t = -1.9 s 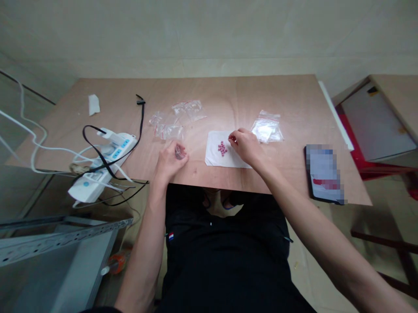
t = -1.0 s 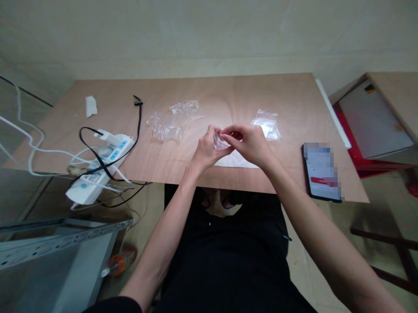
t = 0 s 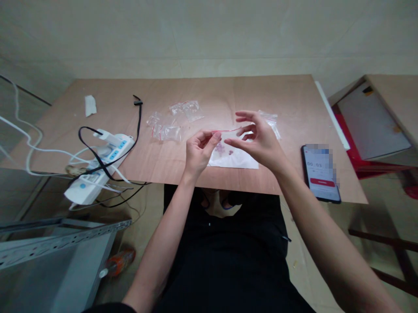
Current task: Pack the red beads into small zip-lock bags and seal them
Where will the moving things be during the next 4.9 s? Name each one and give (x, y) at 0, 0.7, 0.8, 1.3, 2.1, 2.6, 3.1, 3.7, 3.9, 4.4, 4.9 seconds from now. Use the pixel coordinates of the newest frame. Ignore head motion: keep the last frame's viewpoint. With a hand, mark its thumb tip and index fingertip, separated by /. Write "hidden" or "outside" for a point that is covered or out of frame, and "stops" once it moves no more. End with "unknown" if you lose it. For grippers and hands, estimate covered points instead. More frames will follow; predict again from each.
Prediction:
small clear zip-lock bag: (224, 146) (227, 151) (229, 152) (230, 153) (230, 154) (229, 154) (228, 157) (231, 155) (230, 156) (231, 155) (260, 127)
pinch of red beads: hidden (231, 166) (233, 165) (235, 165) (235, 165) (234, 166) (233, 168) (234, 166) (234, 166) (238, 165) (254, 134)
left hand: (223, 134)/(221, 137) (230, 139)/(226, 141) (229, 140)/(227, 141) (231, 143)/(229, 144) (232, 145)/(231, 147) (227, 143)/(222, 147) (232, 147)/(228, 150) (233, 145)/(230, 148) (236, 146)/(233, 149) (227, 146)/(227, 151) (169, 133)/(157, 135)
right hand: (225, 139)/(228, 124) (231, 140)/(234, 143) (231, 142)/(235, 144) (230, 143)/(231, 147) (229, 145)/(231, 148) (235, 144)/(236, 149) (229, 148)/(230, 151) (232, 144)/(235, 148) (232, 146)/(233, 150) (238, 144)/(237, 145) (275, 112)/(285, 104)

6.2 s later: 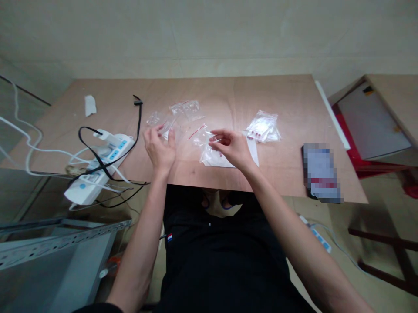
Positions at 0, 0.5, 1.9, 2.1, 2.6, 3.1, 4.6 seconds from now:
small clear zip-lock bag: (204, 143) (217, 157) (216, 171) (207, 168) (200, 166) (198, 165) (212, 157)
left hand: (175, 131)/(168, 129) (216, 152)/(212, 150) (233, 183)/(226, 164) (225, 174)/(215, 165) (218, 172)/(209, 164) (215, 169)/(206, 163) (225, 161)/(216, 151)
right hand: (209, 143)/(209, 134) (215, 148)/(218, 132) (220, 176)/(217, 174) (228, 152)/(226, 150) (222, 151)/(217, 150) (223, 147)/(221, 149) (212, 156)/(211, 162)

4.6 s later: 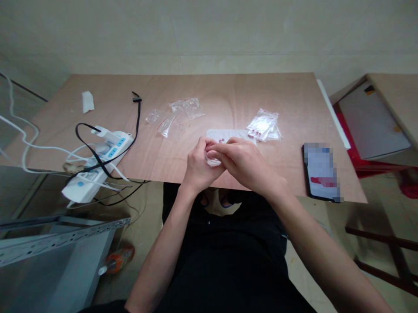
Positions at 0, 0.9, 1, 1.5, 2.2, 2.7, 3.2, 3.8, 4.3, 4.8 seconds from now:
small clear zip-lock bag: (212, 156) (225, 162) (226, 161) (225, 160) (227, 163) (229, 163) (229, 163) (229, 165) (245, 146) (268, 124)
pinch of red beads: hidden (231, 171) (231, 171) (231, 170) (231, 173) (235, 172) (235, 172) (232, 176) (250, 162) (270, 133)
left hand: (225, 160)/(216, 150) (227, 150)/(222, 151) (227, 149)/(222, 152) (225, 151)/(223, 153) (232, 154)/(227, 156) (233, 155)/(229, 157) (228, 153)/(224, 157) (231, 155)/(228, 158) (194, 134)/(195, 139) (168, 130)/(163, 129)
right hand: (212, 155)/(211, 161) (224, 155)/(225, 156) (224, 157)/(225, 156) (229, 155)/(230, 158) (229, 157)/(230, 159) (230, 155)/(230, 154) (231, 156)/(232, 157) (232, 156)/(230, 158) (257, 126)/(254, 125) (283, 113)/(289, 103)

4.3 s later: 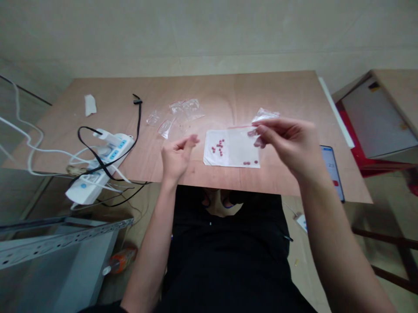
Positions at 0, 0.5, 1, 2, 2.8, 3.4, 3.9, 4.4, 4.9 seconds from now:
small clear zip-lock bag: (244, 146) (267, 123) stops
small clear zip-lock bag: (168, 124) (172, 131) (220, 169) (211, 179) (199, 174) (211, 156) (201, 155) (196, 156) (209, 153)
pinch of red beads: (250, 163) (270, 132) hidden hidden hidden hidden hidden hidden hidden
left hand: (192, 135)/(194, 140) (168, 131)/(163, 130) (219, 160)/(214, 157) (226, 203)/(221, 161) (216, 178)/(205, 173) (225, 160)/(217, 153) (218, 155)/(206, 151) (213, 156)/(201, 152) (223, 161)/(209, 147)
right hand: (256, 126)/(253, 125) (282, 112)/(289, 101) (218, 158)/(222, 152) (219, 190)/(221, 180) (218, 153)/(219, 152) (215, 153)/(210, 153) (222, 143)/(222, 142) (215, 145)/(215, 147) (213, 153)/(217, 155)

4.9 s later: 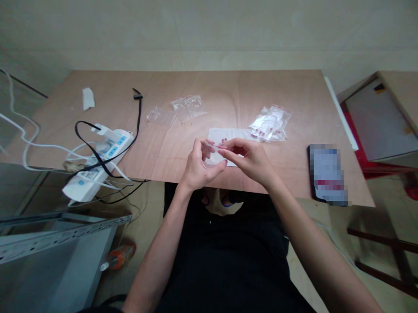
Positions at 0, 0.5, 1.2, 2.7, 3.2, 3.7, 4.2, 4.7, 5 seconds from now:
small clear zip-lock bag: (213, 153) (224, 161) (226, 164) (238, 154) (275, 124) stops
small clear zip-lock bag: (154, 114) (154, 114) (154, 114) (154, 114) (158, 116) (210, 138) (223, 169) stops
left hand: (227, 161)/(213, 147) (223, 149)/(217, 151) (228, 155)/(226, 156) (219, 145)/(226, 149) (173, 124)/(174, 124) (191, 135)/(197, 137) (223, 163)/(215, 164) (224, 164)/(222, 166) (226, 160)/(224, 161)
right hand: (218, 153)/(221, 155) (224, 155)/(226, 151) (228, 158)/(229, 157) (252, 140)/(250, 134) (296, 107)/(299, 98) (221, 144)/(218, 137) (216, 158)/(224, 164) (221, 166)/(227, 170) (225, 166)/(218, 167)

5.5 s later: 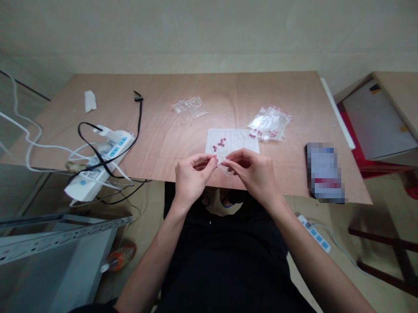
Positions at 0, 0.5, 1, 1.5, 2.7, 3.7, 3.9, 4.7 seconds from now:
small clear zip-lock bag: (220, 168) (217, 168) (205, 168) (200, 168) (208, 155) (210, 157) (207, 153) (219, 161)
pinch of red beads: hidden hidden (222, 141) (222, 142) (219, 141) hidden hidden (222, 170)
left hand: (220, 159)/(218, 158) (237, 194)/(228, 153) (219, 174)/(207, 163) (214, 173)/(203, 164) (223, 160)/(212, 152) (230, 159)/(216, 147) (232, 156)/(213, 147) (216, 149)/(214, 152)
right hand: (222, 160)/(225, 163) (218, 174)/(217, 164) (225, 147)/(222, 138) (224, 141)/(220, 144) (221, 144)/(218, 142) (216, 150)/(207, 152) (211, 153)/(210, 153) (221, 156)/(224, 152)

